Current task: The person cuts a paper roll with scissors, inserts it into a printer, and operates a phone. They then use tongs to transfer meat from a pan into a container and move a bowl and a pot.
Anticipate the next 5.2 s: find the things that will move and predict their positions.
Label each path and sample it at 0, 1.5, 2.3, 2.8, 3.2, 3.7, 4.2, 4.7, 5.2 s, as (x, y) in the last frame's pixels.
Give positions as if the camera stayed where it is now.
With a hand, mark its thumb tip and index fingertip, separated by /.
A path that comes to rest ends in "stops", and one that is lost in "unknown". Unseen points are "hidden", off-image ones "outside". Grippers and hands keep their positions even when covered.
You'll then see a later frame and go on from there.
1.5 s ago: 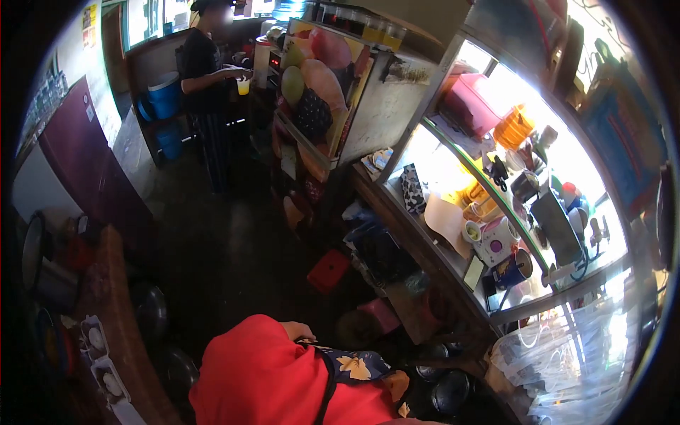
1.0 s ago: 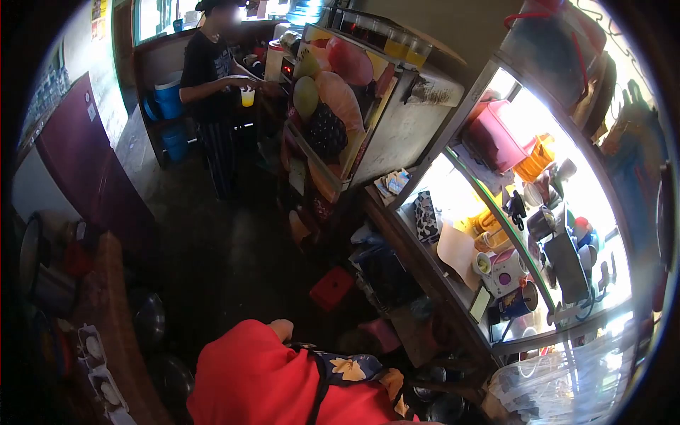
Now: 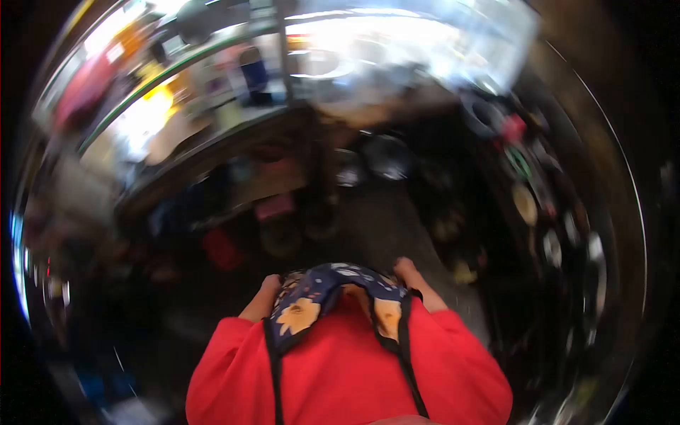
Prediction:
black frying pan: hidden (580, 177) (593, 180) (602, 257) (575, 355) outside outside outside outside
long metal tongs: hidden (568, 234) (582, 260) (584, 286) (529, 384) outside outside outside outside
large browned piece of meat: hidden hidden (590, 185) (596, 270) (558, 368) outside outside outside outside
left hand: (283, 285)/(281, 282) (560, 181)/(558, 189) (568, 193)/(567, 190) (560, 251)/(561, 249) (531, 323)/(533, 322) (485, 409)/(487, 409) outside outside outside
right hand: (395, 269)/(395, 267) (553, 247)/(565, 246) (568, 260)/(576, 264) (579, 289)/(576, 297) (519, 381)/(512, 389) outside outside outside outside

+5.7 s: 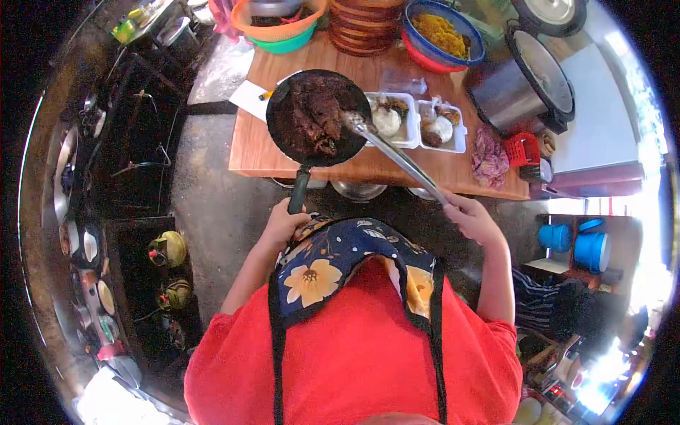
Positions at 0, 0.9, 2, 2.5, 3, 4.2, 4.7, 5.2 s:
black frying pan: (318, 118) (300, 114) (372, 138) (358, 194) (378, 212) (352, 225) (208, 273) (147, 343)
long metal tongs: (398, 159) (350, 162) (426, 126) (457, 119) (448, 126) (435, 98) (232, 190) (170, 284)
long browned piece of meat: (310, 127) (299, 122) (354, 127) (408, 119) (403, 138) (412, 146) hidden hidden
large browned piece of meat: (326, 110) (315, 107) hidden (343, 187) (358, 203) (331, 212) (205, 252) (148, 321)
left hand: (308, 217)/(302, 210) (302, 207)/(295, 201) (394, 219)/(387, 220) (397, 254)/(389, 256) (415, 262)/(408, 264) (400, 270)/(395, 274) (296, 296)/(290, 299) (218, 336)/(215, 341)
right hand: (445, 208)/(439, 189) (395, 205)/(388, 178) (485, 143)/(463, 132) (510, 135)/(492, 122) (491, 128)/(475, 118) (493, 107)/(475, 98) (303, 190)/(283, 175) (193, 260)/(186, 253)

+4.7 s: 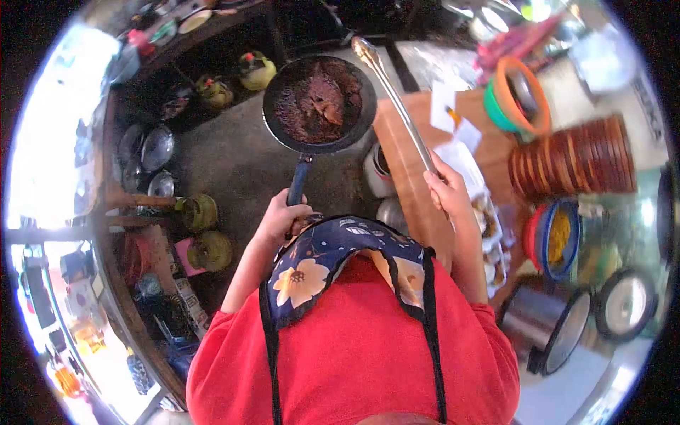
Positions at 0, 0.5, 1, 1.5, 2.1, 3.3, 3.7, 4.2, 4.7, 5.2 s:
black frying pan: (319, 104) (219, 77) (191, 57) (152, 70) (135, 71) outside outside stops
long metal tongs: (399, 109) (259, 72) (209, 25) (164, 34) (138, 44) outside outside outside outside outside
large browned piece of meat: (325, 98) (223, 69) (190, 56) (158, 64) (138, 73) outside outside outside outside (177, 1)
left hand: (311, 208)/(303, 203) (220, 140)/(213, 138) (201, 69)/(196, 72) (157, 68)/(155, 72) (132, 70)/(131, 74) outside outside (153, 35)/(152, 38) (158, 39)/(158, 42) (143, 41)/(144, 42)
right hand: (426, 176)/(427, 153) (302, 89)/(301, 81) (249, 20)/(238, 15) (190, 20)/(182, 20) (157, 30)/(152, 31) outside outside outside outside outside

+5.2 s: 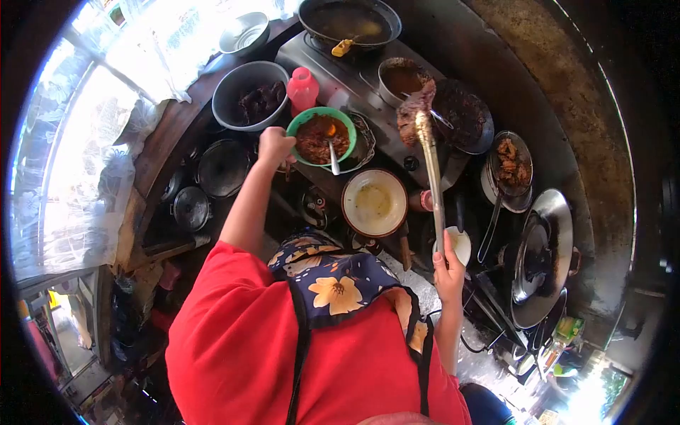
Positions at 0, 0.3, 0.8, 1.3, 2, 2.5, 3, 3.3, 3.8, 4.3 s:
long metal tongs: (433, 178) (387, 182) (374, 182) (475, 186) (491, 208) (485, 173) (490, 142) (496, 178) (483, 165) (482, 158)
large browned piece of meat: (415, 110) (358, 135) (351, 152) (351, 152) (351, 152) (351, 152) hidden hidden hidden hidden
green bowl of chili sauce with spoon: (321, 137) (248, 137) (171, 126) (171, 108) stops
gray plastic bowl: (252, 96) (252, 96) (252, 96) (252, 96) (248, 98) (240, 39) (480, 69) (499, 87) (467, 28) (238, 47)
pile of dark meat pieces: (260, 102) (260, 102) (260, 102) (260, 102) (253, 105) (244, 41) (466, 80) (462, 91) (456, 108) (456, 108)
left hand: (290, 141)/(290, 145) (221, 153)/(225, 154) (164, 146)/(166, 149) (177, 127)/(180, 126) (228, 112)/(226, 117) (184, 78)/(182, 76) (479, 65)/(480, 60) (493, 94)/(498, 92) (443, 15)/(442, 14) (193, 85)/(197, 77)
right hand: (436, 253)/(445, 235) (410, 243)/(414, 221) (398, 232)/(398, 211) (451, 258)/(464, 244) (456, 274)/(471, 262) (466, 254)/(482, 236) (476, 184)/(487, 168) (485, 221)/(493, 208) (479, 205)/(488, 191) (477, 201)/(485, 186)

